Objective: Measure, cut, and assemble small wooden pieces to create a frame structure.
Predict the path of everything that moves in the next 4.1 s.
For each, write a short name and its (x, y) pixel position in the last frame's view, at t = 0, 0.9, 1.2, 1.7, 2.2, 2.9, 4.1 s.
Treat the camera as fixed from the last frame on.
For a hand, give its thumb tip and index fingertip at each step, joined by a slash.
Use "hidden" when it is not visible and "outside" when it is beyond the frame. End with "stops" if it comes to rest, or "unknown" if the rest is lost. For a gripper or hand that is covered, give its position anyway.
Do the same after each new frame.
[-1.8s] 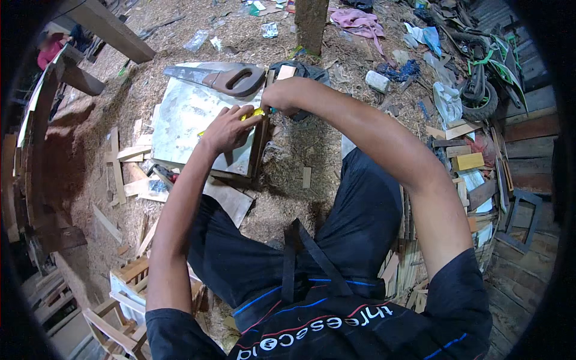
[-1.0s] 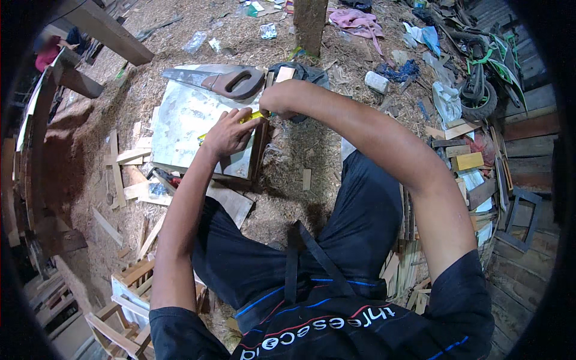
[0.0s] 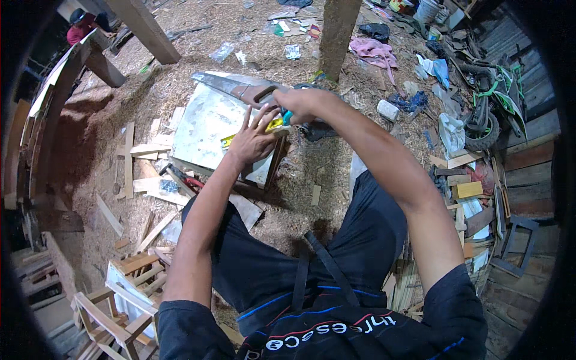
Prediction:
teal tape measure: (287, 116) (240, 94) (198, 113) (218, 96) (305, 100) (293, 135) (302, 125)
left hand: (274, 143)/(283, 132) (269, 145)/(280, 133) (273, 145)/(276, 135) (270, 145)/(281, 133) (263, 147)/(274, 132) (236, 133)/(238, 125) (212, 141)/(211, 139)
right hand: (295, 122)/(286, 105) (248, 103)/(244, 89) (206, 118)/(205, 105) (217, 103)/(219, 86) (303, 96)/(308, 90) (297, 148)/(278, 126) (309, 134)/(291, 122)

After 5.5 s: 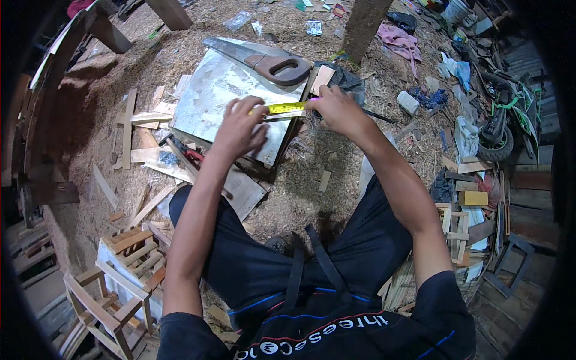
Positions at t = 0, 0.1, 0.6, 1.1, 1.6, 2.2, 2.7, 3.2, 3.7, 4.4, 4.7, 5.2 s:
teal tape measure: (315, 105) (315, 105) (307, 107) (304, 108) (302, 104) (298, 96) (303, 79) (316, 70) (315, 94) (303, 98) (296, 77) (312, 71)
left hand: (265, 127)/(266, 111) (277, 128)/(282, 112) (277, 120)/(292, 113) (277, 119)/(294, 112) (279, 119)/(293, 113) (282, 120)/(292, 114) (281, 120)/(297, 114) (280, 121)/(294, 114) stops
right hand: (324, 112)/(305, 108) (323, 112)/(304, 108) (322, 119)/(302, 106) (316, 116)/(302, 109) (310, 118)/(292, 97) (306, 107)/(302, 84) (313, 87)/(308, 71) (317, 80)/(316, 60) (314, 104)/(316, 85) (301, 105)/(305, 86) (286, 75)/(300, 59) (311, 66)/(319, 60)

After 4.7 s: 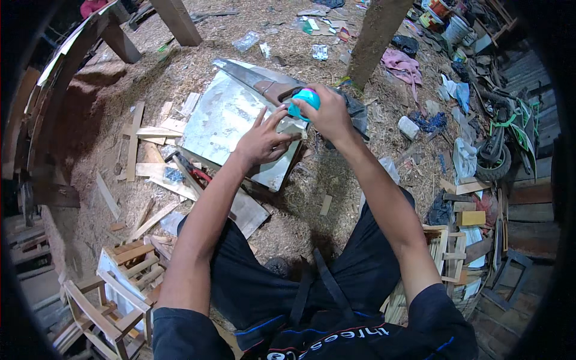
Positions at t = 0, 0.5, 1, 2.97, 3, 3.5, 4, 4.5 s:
teal tape measure: (304, 103) (318, 97) (327, 149) (335, 161) stops
hand saw with brown handle: (262, 85) (262, 85) (262, 85) (307, 147) (307, 147) (306, 158) stops
right hand: (295, 103)/(308, 87) (319, 94)/(326, 87) (330, 143)/(338, 142) (309, 188)/(314, 191) (308, 191)/(314, 194) (308, 200)/(309, 204) stops

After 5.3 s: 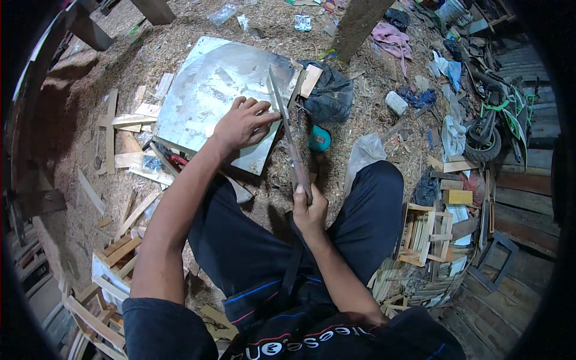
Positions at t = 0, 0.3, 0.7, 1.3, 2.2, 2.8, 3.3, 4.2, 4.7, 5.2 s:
hand saw with brown handle: (290, 139) (291, 146) (290, 145) (294, 151) (292, 143) (293, 143) (296, 152) (296, 147) (296, 143) (295, 158)
left hand: (264, 128)/(278, 115) (264, 129)/(278, 115) (264, 127)/(278, 115) (266, 129)/(282, 116) (264, 121)/(281, 108) (274, 121)/(271, 109) (275, 122)/(272, 110) (276, 119)/(273, 106) (277, 115)/(274, 104) (276, 120)/(273, 107)
right hand: (297, 186)/(298, 192) (299, 189)/(298, 195) (298, 188)/(297, 193) (301, 198)/(299, 202) (297, 191)/(297, 195) (302, 193)/(299, 200) (306, 200)/(303, 213) (306, 189)/(304, 206) (307, 186)/(303, 202) (307, 204)/(305, 223)

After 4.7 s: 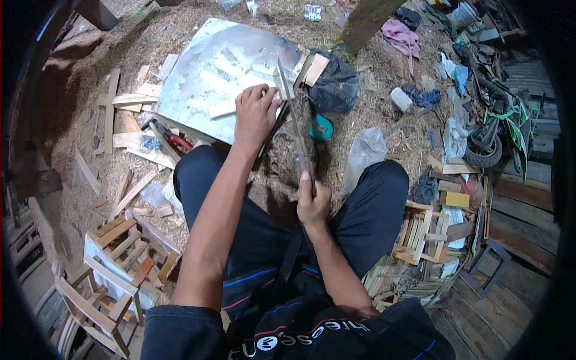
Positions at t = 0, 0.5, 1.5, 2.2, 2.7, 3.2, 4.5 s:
hand saw with brown handle: (296, 130) (294, 145) (296, 124) (293, 102) (296, 135) (297, 137) (293, 121)
short pale wooden strip: (248, 103) (249, 105) (247, 105) (249, 104) (245, 107) (243, 107) (238, 96)
left hand: (278, 102)/(275, 90) (277, 107)/(275, 93) (279, 106)/(276, 92) (280, 106)/(278, 92) (277, 107)/(274, 92) (274, 105)/(272, 91) (265, 93)/(259, 80)
right hand: (305, 174)/(299, 191) (303, 193)/(300, 212) (305, 167)/(299, 186) (303, 152)/(298, 171) (306, 179)/(298, 196) (310, 182)/(305, 199) (305, 167)/(301, 187)

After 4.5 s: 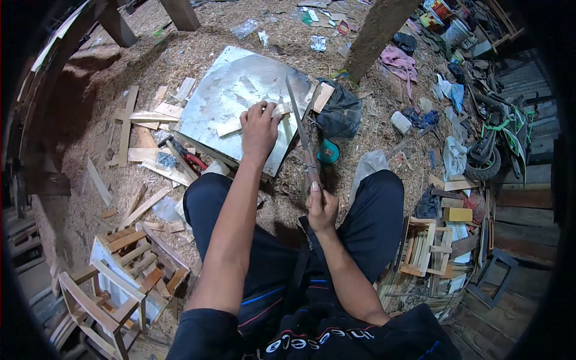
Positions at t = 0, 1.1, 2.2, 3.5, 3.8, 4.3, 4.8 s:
hand saw with brown handle: (304, 142) (302, 153) (294, 123) (293, 125) (290, 116) (294, 126) (299, 148)
right hand: (315, 184)/(311, 203) (318, 198)/(314, 214) (308, 162)/(307, 181) (308, 161)/(308, 182) (306, 154)/(306, 174) (310, 165)/(310, 187) (314, 189)/(310, 202)

